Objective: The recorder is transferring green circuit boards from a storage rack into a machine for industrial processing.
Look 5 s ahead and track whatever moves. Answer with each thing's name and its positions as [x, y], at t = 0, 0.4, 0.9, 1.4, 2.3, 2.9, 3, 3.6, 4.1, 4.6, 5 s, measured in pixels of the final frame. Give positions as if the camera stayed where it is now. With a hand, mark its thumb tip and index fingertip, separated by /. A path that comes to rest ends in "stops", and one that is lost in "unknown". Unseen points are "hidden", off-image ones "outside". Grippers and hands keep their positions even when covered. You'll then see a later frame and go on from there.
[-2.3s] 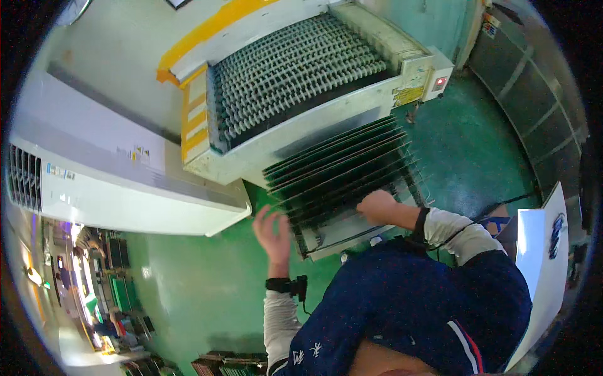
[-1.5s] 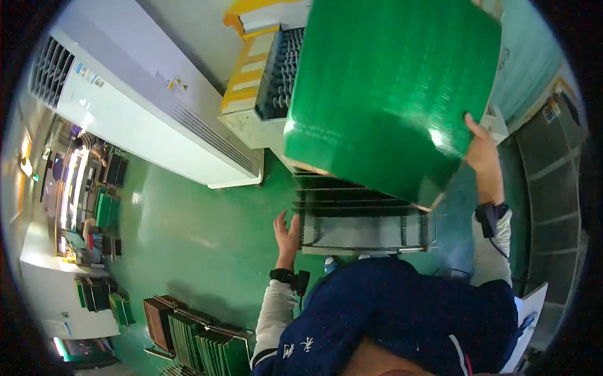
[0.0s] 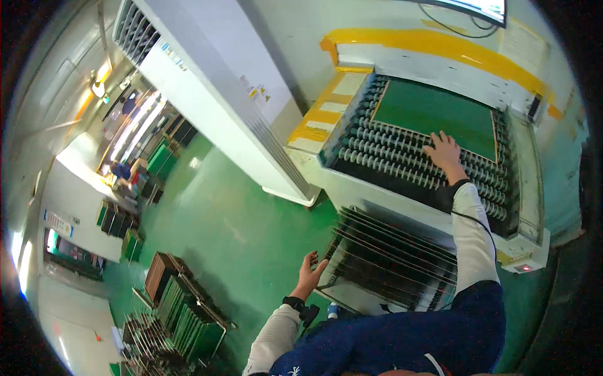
green circuit board: [388, 268] [388, 268] [376, 273] [372, 283] [360, 284] [428, 183] [425, 183] [430, 171] [430, 166] [416, 173] [416, 173]
left hand: [326, 262]/[316, 252] [331, 259]/[320, 250] [333, 258]/[322, 247] [335, 261]/[324, 248] [319, 286]/[318, 283] [319, 297]/[312, 284] stops
right hand: [427, 148]/[436, 133] [424, 154]/[429, 140] [372, 279]/[369, 268] [374, 294]/[376, 284] [387, 292]/[396, 284] [488, 237]/[485, 227] [476, 233]/[474, 225] [440, 209]/[432, 213] [436, 203]/[422, 211] [408, 235]/[400, 243] [371, 295]/[374, 283]

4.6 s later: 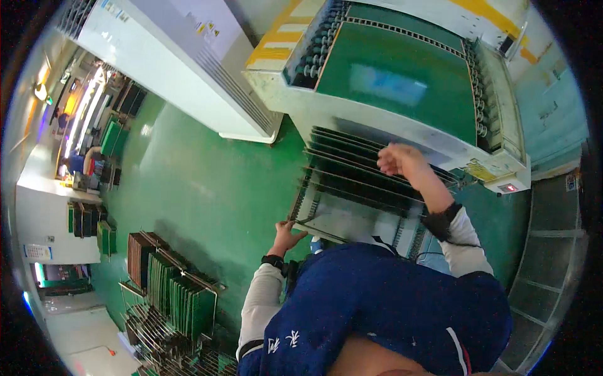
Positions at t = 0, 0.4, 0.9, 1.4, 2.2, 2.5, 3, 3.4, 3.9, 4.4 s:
green circuit board: [366, 195] [358, 204] [354, 205] [361, 206] stops
left hand: [305, 234]/[292, 223] [306, 234]/[295, 222] [309, 236]/[299, 224] [164, 276]/[161, 275] outside outside outside outside outside outside
right hand: [390, 147]/[383, 157] [363, 218]/[363, 204] [372, 211]/[378, 202] [372, 211]/[381, 208] [365, 210]/[372, 208] stops

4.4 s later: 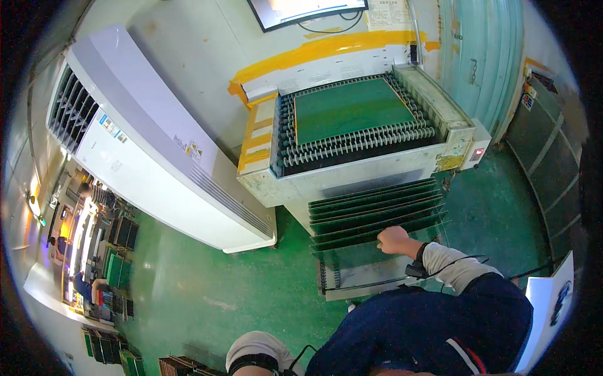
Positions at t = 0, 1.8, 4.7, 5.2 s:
green circuit board: [373, 249] [374, 250] [357, 251] [381, 125]
right hand: [380, 248]/[386, 243] [380, 249]/[385, 245] [398, 236]/[402, 230] [442, 140]/[431, 136]

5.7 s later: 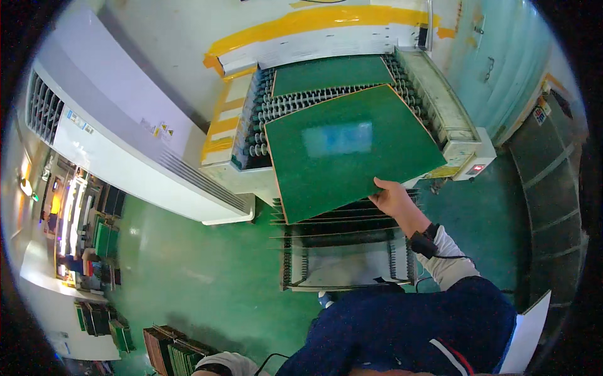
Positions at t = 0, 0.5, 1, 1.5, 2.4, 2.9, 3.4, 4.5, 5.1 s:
green circuit board: [347, 150] [350, 132] [354, 122] [345, 123] [288, 160] stops
right hand: [378, 177]/[375, 176] [354, 179]/[348, 185] [351, 168]/[343, 176] [348, 164]/[341, 172] [351, 249]/[355, 242] [357, 243]/[361, 232] [355, 236]/[357, 225] [352, 239]/[355, 227] [352, 243]/[355, 230]

